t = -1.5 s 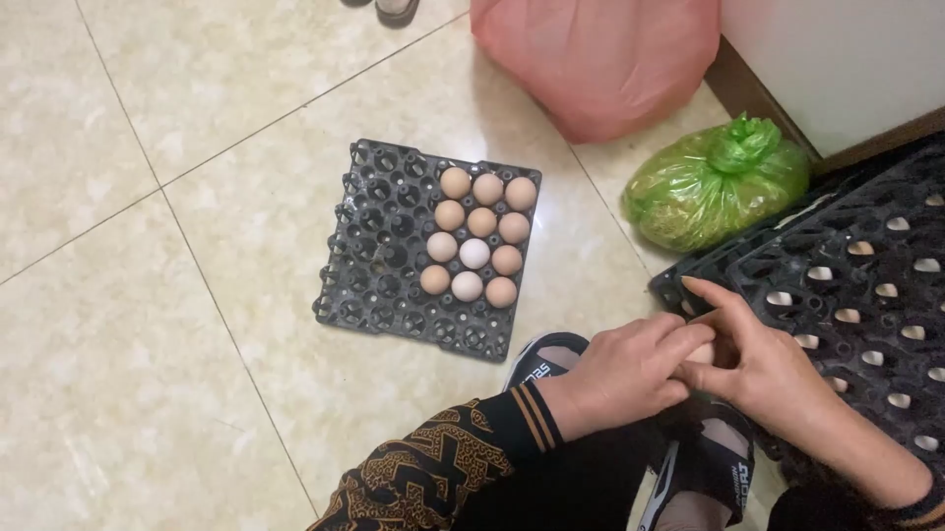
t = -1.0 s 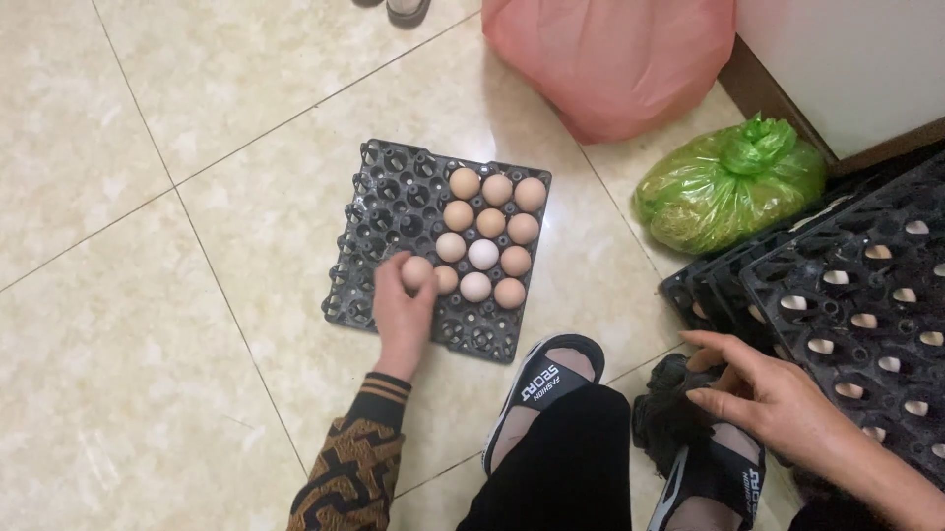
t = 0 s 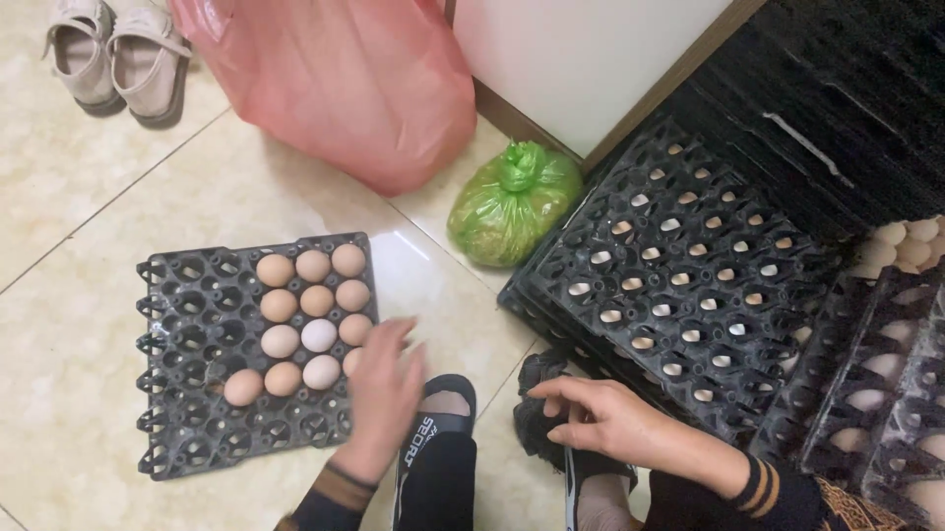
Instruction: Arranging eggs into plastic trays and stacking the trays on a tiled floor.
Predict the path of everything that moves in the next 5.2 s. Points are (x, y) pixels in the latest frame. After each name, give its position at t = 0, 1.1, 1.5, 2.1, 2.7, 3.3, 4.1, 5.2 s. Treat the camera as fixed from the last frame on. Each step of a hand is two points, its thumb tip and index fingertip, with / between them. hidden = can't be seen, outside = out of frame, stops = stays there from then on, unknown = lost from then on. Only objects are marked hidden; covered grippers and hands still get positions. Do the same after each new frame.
black plastic egg tray: (682, 280) (645, 269) (442, 278) (356, 271) (334, 329) (247, 371) (239, 360) (254, 350)
left hand: (420, 356)/(415, 321) (496, 311)/(486, 282) (271, 440)/(267, 410) outside/(225, 489) (250, 515)/(252, 490) (241, 500)/(250, 505) (237, 480)/(249, 485) (288, 372)/(241, 338)
right hand: (557, 436)/(532, 399) (715, 384)/(695, 344) (661, 333)/(655, 294) (491, 338)/(485, 278) (435, 346)/(422, 276) (504, 343)/(493, 313) (530, 368)/(514, 344) (531, 389)/(516, 370)

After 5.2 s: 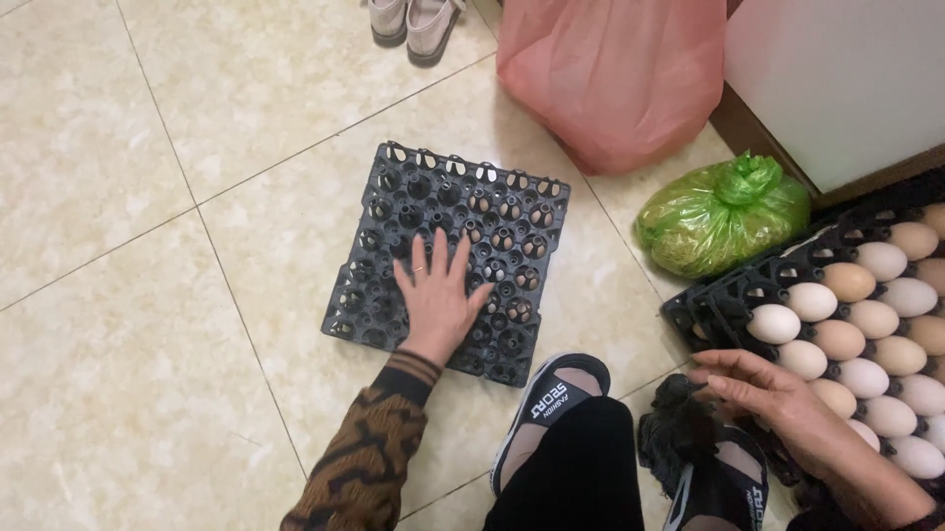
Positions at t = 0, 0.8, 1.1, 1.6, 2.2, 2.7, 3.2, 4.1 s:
left hand: (487, 284)/(461, 243) (460, 279)/(456, 246) (465, 270)/(456, 239) (464, 271)/(460, 249) (456, 267)/(451, 246) (454, 265)/(443, 233) (470, 255)/(456, 222) (422, 232)/(398, 204)
right hand: (717, 382)/(696, 362) (721, 389)/(702, 372) (719, 391)/(698, 375) (716, 393)/(696, 376) (720, 398)/(699, 382) (722, 399)/(702, 384) (717, 397)/(698, 382) (667, 367)/(652, 336)

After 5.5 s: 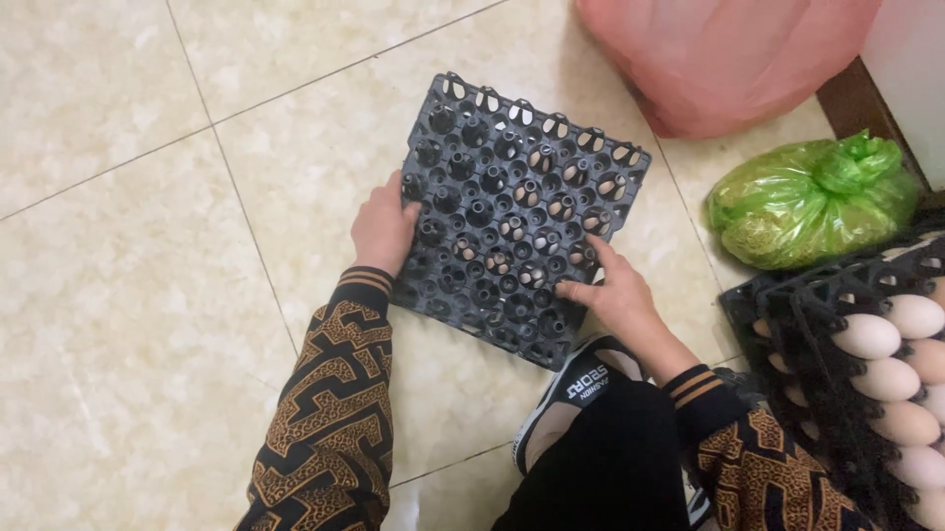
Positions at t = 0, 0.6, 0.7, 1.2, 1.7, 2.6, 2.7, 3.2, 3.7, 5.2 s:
black plastic egg tray: (515, 218) (516, 215) (518, 214) (520, 219) (516, 220) (508, 231) stops
left hand: (417, 205)/(397, 174) (419, 206)/(397, 171) (419, 206)/(397, 171) (423, 211)/(401, 177) (422, 215)/(399, 180) (418, 231)/(393, 200) (418, 230)/(393, 199) (418, 231)/(392, 201) (419, 232)/(391, 198) (496, 213)/(483, 168)
right hand: (554, 288)/(589, 238) (557, 290)/(589, 237) (557, 291)/(591, 237) (560, 293)/(593, 240) (561, 291)/(591, 239) (564, 291)/(590, 240) (564, 290)/(590, 240) (562, 290)/(586, 240) (558, 290)/(582, 234) (536, 270)/(567, 211)

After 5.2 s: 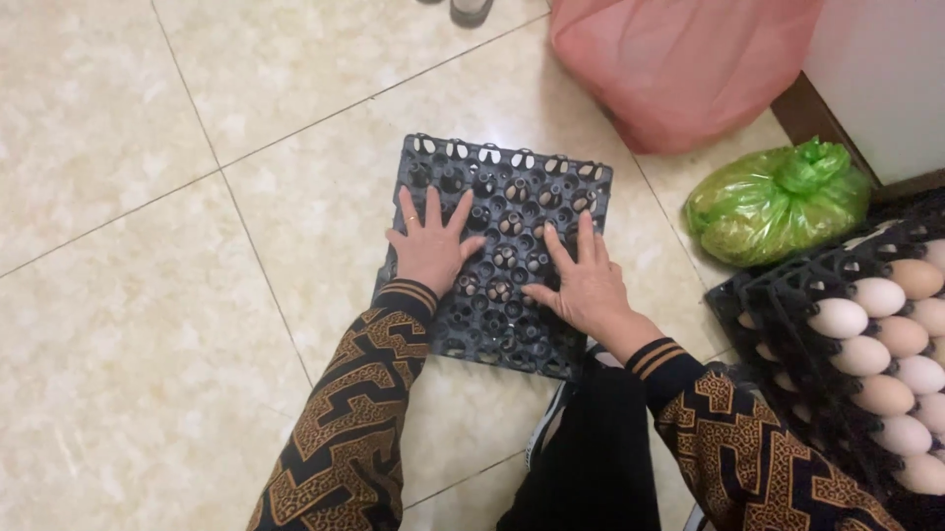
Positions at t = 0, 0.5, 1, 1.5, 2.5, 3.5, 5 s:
left hand: (481, 234)/(466, 193) (479, 233)/(463, 198) (480, 239)/(470, 199) (476, 239)/(466, 201) (479, 238)/(468, 200) (480, 234)/(470, 192) (422, 230)/(397, 196)
right hand: (524, 285)/(549, 227) (525, 289)/(550, 223) (523, 291)/(549, 224) (520, 289)/(544, 223) (523, 290)/(546, 224) (594, 302)/(632, 262) (541, 338)/(572, 274)

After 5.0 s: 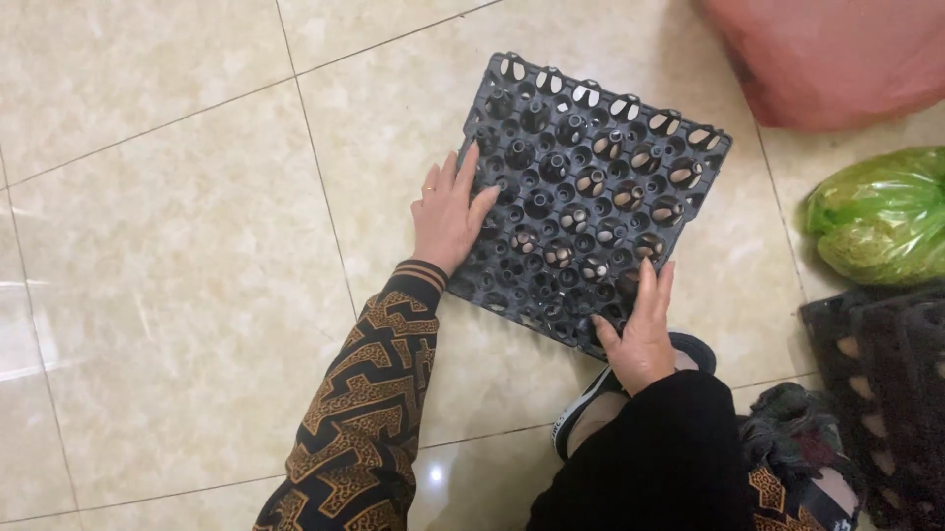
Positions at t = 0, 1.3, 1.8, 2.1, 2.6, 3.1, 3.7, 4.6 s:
black plastic egg tray: (579, 204) (564, 207) (558, 216) (557, 216) (591, 208) (652, 217) stops
off-white egg: outside outside outside outside outside outside outside (710, 116)
left hand: (492, 183)/(470, 140) (544, 183)/(525, 139) (537, 185)/(519, 139) (536, 186)/(515, 135) (546, 168)/(534, 97) (893, 335)/(896, 309) outside (706, 126)/(702, 82)
right hand: (598, 319)/(649, 257) (571, 250)/(596, 203) (572, 290)/(590, 222) (720, 411)/(706, 341) outside outside outside outside

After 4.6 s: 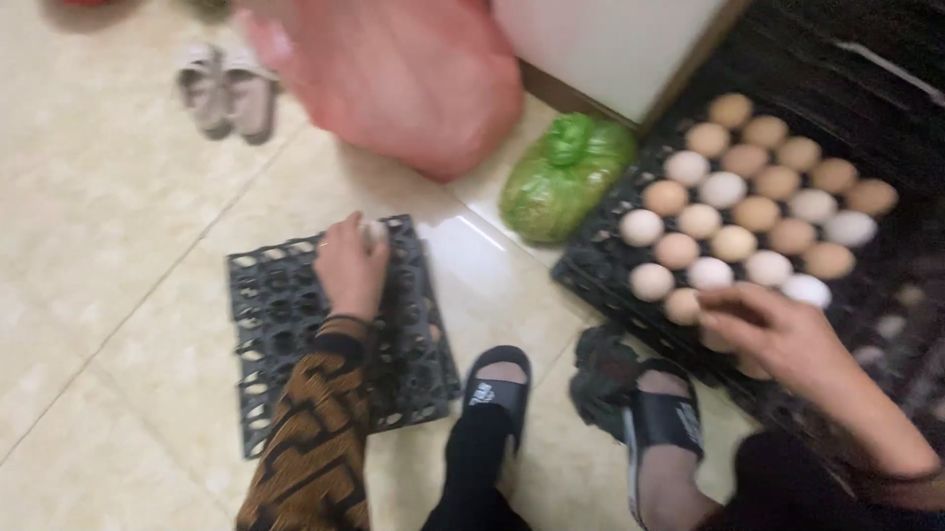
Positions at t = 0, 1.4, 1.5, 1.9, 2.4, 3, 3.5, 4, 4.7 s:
pale beige egg: (651, 282) (414, 251) (336, 237) (323, 246) stops
light brown egg: (684, 307) (684, 307) (684, 307) (684, 307) (663, 309) (669, 327) (391, 266) (296, 257) (312, 245)
left hand: (378, 240)/(356, 216) (434, 271)/(404, 236) (361, 251)/(329, 222) (334, 248)/(305, 228) (460, 273)/(449, 237) (642, 375)/(653, 306) (420, 277)/(394, 247) (303, 253)/(275, 237) (498, 315)/(495, 283)
right hand: (709, 325)/(703, 307) (641, 335)/(636, 288) (648, 336)/(640, 296) (669, 316)/(660, 292) (662, 317)/(677, 292) (662, 354)/(681, 318) (644, 355)/(632, 314) (654, 356)/(639, 328) (698, 363)/(716, 326)

